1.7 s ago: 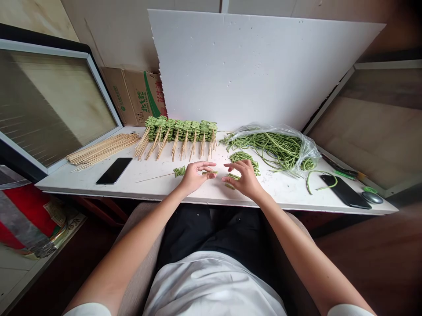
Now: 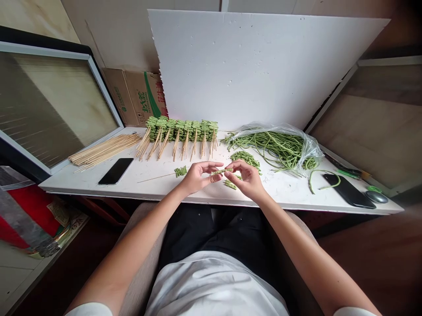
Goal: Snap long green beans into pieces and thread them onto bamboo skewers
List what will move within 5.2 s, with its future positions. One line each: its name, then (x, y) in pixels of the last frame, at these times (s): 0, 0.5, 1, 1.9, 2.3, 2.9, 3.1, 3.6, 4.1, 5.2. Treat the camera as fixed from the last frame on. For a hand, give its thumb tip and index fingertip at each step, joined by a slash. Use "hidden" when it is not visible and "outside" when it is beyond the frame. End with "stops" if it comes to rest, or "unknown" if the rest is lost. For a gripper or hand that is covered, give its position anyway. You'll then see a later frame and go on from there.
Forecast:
bamboo skewer with green bean pieces: (175, 173) (175, 173) (175, 173) (175, 173) (175, 173) (175, 173) (175, 173) (175, 173) (175, 173) (188, 160)
short green bean piece: (220, 172) (219, 167) (221, 173) (222, 179) (223, 181) (208, 175) (210, 175) (215, 173) (218, 173) (234, 164)
left hand: (223, 177)/(224, 166) (223, 171)/(222, 169) (223, 175)/(223, 173) (216, 175)/(220, 181) (215, 178)/(221, 186) (213, 175)/(216, 177) (215, 171)/(214, 168) (216, 172)/(217, 173) (222, 172)/(218, 171) (173, 162)/(174, 163)
right hand: (226, 173)/(227, 170) (223, 173)/(223, 170) (222, 176)/(222, 173) (221, 179)/(223, 181) (227, 181)/(224, 185) (251, 162)/(247, 166) (252, 162)/(251, 163) (237, 163)/(235, 163) (219, 176)/(220, 177) (236, 161)/(234, 163)

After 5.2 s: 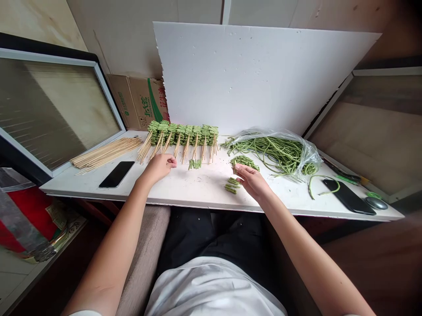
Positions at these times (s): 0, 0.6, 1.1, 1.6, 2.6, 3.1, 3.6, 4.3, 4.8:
bamboo skewer with green bean pieces: (189, 164) (206, 165) (207, 167) (210, 166) (214, 165) (216, 164) (217, 166) (218, 166) (211, 163)
left hand: (173, 166)/(175, 167) (188, 164)/(190, 166) (189, 166)/(191, 167) (190, 165)/(194, 167) (194, 166)/(199, 169) (195, 165)/(201, 168) (194, 168)/(202, 170) (196, 166)/(201, 170) (192, 165)/(196, 167)
right hand: (237, 166)/(234, 167) (236, 166)/(233, 166) (236, 167)/(233, 167) (238, 164)/(237, 164) (242, 163)/(241, 163) (243, 163)/(242, 163) (242, 164)/(240, 165) (235, 166)/(233, 168) (240, 179)/(239, 180)

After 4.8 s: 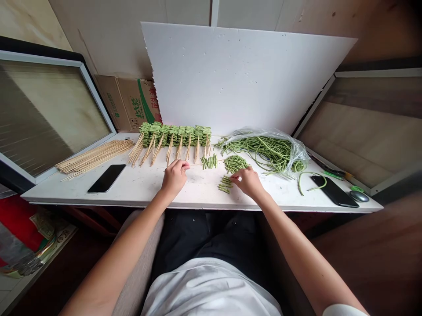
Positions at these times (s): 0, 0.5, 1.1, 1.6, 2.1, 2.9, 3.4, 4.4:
short green bean piece: (229, 178) (228, 165) (232, 162) (230, 164) (224, 165) hidden hidden hidden
short green bean piece: hidden hidden hidden hidden hidden (227, 181) (228, 178) (234, 165)
right hand: (232, 178)/(231, 179) (237, 162)/(233, 162) (235, 162)/(232, 163) (234, 163)/(231, 163) (231, 165)/(230, 166) (229, 178)/(230, 179) (228, 179)/(229, 178) (238, 162)/(234, 163)

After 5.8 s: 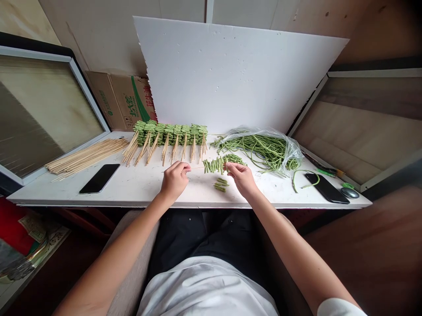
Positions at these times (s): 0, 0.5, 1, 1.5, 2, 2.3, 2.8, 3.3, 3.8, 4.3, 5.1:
bamboo skewer with green bean pieces: (205, 167) (199, 160) (201, 163) (206, 164) (205, 165) (205, 165) (206, 167) (206, 167) (202, 163) (202, 163) (206, 164)
short green bean piece: hidden (222, 181) (222, 179) (229, 164) (227, 164) (226, 163) (224, 165) (223, 166) hidden hidden hidden
short green bean piece: hidden hidden hidden hidden hidden hidden (222, 181) (222, 181) (222, 182) (225, 173) (227, 164)
left hand: (183, 169)/(190, 171) (178, 165)/(183, 166) (180, 166)/(185, 167) (184, 168)/(188, 169) (184, 168)/(188, 170) (184, 168)/(189, 171) (185, 169)/(191, 172) (185, 170)/(190, 172) (181, 167)/(186, 168) (182, 166)/(186, 168) (184, 168)/(189, 170)
right hand: (226, 164)/(224, 167) (225, 170)/(225, 172) (221, 176)/(224, 176) (232, 160)/(229, 163) (230, 161)/(228, 165) (229, 162)/(227, 164) (226, 164)/(225, 167) (226, 164)/(224, 167) (222, 179)/(222, 182) (224, 173)/(223, 175) (231, 161)/(227, 165)

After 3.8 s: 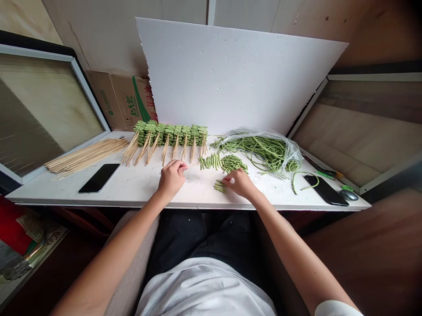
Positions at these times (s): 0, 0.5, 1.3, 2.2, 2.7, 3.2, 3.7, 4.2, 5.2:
bamboo skewer with green bean pieces: (202, 163) (202, 163) (206, 165) (206, 166) (208, 166) (219, 166) (220, 165) (222, 164) (200, 132)
short green bean piece: (222, 183) (225, 174) (227, 165) (226, 165) (227, 164) hidden hidden hidden hidden
left hand: (181, 167)/(186, 168) (182, 167)/(186, 169) (184, 168)/(188, 170) (183, 170)/(189, 171) (187, 168)/(191, 171) (194, 180)/(195, 175) (194, 182)/(196, 186) (192, 180)/(195, 183) (204, 144)/(199, 146)
right hand: (222, 180)/(222, 183) (224, 174)/(223, 176) (231, 162)/(227, 166) (227, 164)/(226, 165) (229, 163)/(227, 165) (239, 157)/(237, 160) (241, 156)/(238, 159) (244, 154)/(241, 157) (258, 153)/(254, 153)

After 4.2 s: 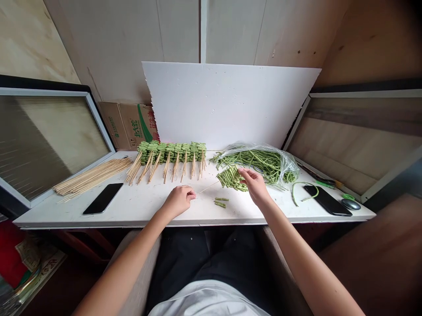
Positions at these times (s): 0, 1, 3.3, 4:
bamboo skewer with green bean pieces: (220, 179) (198, 150) stops
left hand: (192, 196)/(195, 199) (202, 161)/(197, 163) (205, 159)/(201, 157) (205, 158)/(203, 158)
right hand: (239, 169)/(237, 171) (252, 167)/(249, 167) (247, 172)/(242, 172) (246, 172)/(241, 172)

